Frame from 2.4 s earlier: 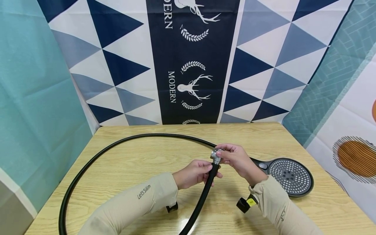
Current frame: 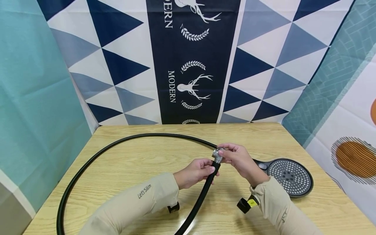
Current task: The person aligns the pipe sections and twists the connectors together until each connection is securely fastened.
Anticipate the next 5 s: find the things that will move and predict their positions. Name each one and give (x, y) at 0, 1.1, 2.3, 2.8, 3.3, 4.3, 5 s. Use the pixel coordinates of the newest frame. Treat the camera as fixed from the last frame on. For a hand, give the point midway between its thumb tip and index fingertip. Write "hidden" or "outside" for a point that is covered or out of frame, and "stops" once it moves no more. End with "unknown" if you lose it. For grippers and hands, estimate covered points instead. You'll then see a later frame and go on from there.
left hand: (222, 169) (223, 172) (222, 172) (223, 170) (222, 170) (222, 169) (218, 186)

